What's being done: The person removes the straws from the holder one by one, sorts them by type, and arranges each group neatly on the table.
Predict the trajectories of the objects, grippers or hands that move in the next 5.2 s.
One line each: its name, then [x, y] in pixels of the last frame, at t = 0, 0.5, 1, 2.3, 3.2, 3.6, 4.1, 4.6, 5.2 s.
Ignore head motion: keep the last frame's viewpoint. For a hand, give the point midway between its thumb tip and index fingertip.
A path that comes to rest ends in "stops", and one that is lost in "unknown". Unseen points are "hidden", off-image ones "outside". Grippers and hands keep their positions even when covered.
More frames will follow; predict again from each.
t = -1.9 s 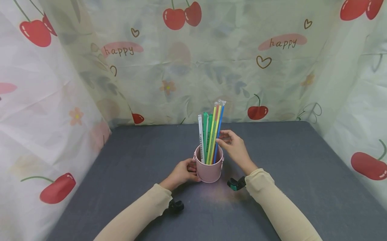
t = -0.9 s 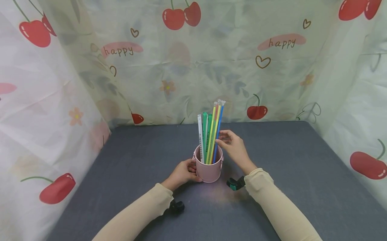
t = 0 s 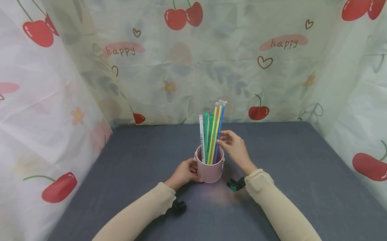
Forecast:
blue wrapped straw: [220, 134] [220, 133] [222, 132] [236, 122] [248, 116] [253, 114] [253, 117] [247, 127] [240, 141]
right hand: [217, 136] [218, 135] [220, 133] [234, 121] [246, 114] [251, 112] [253, 113] [247, 121] [239, 132]

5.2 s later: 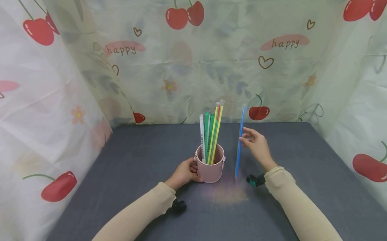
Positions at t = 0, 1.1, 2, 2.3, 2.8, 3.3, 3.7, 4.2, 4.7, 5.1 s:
blue wrapped straw: [240, 141] [232, 157] [229, 163] stops
right hand: [239, 132] [230, 149] [228, 153] stops

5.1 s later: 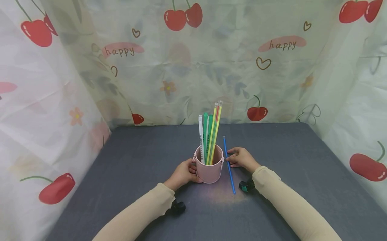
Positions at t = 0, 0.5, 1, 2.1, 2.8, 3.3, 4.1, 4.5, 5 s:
red wrapped straw: [218, 116] [218, 116] [218, 116] [218, 116] [218, 116] [218, 116] [218, 116] [218, 116] [216, 136]
right hand: [226, 155] [226, 155] [227, 154] [227, 154] [226, 144] [224, 137] [218, 132] [215, 132] [214, 132]

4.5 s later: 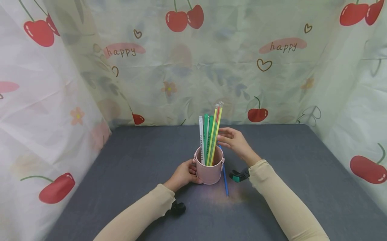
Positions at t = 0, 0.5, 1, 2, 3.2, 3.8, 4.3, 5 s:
red wrapped straw: [218, 117] [216, 136] [219, 136] [223, 135] [230, 130] [235, 128] [242, 125] [250, 126]
right hand: [216, 133] [215, 133] [215, 134] [219, 132] [228, 123] [234, 117] [243, 115] [250, 115]

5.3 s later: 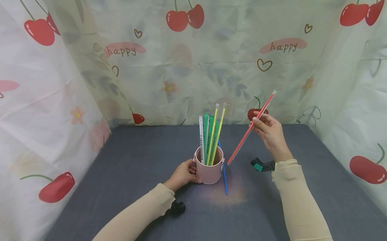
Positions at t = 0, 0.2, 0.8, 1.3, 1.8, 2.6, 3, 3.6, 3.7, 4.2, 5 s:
red wrapped straw: [252, 127] [251, 130] [244, 138] [239, 146] [235, 154] [231, 161] [229, 163] [229, 165] stops
right hand: [251, 116] [249, 118] [241, 126] [237, 132] [233, 136] [227, 144] [226, 147] [226, 150] stops

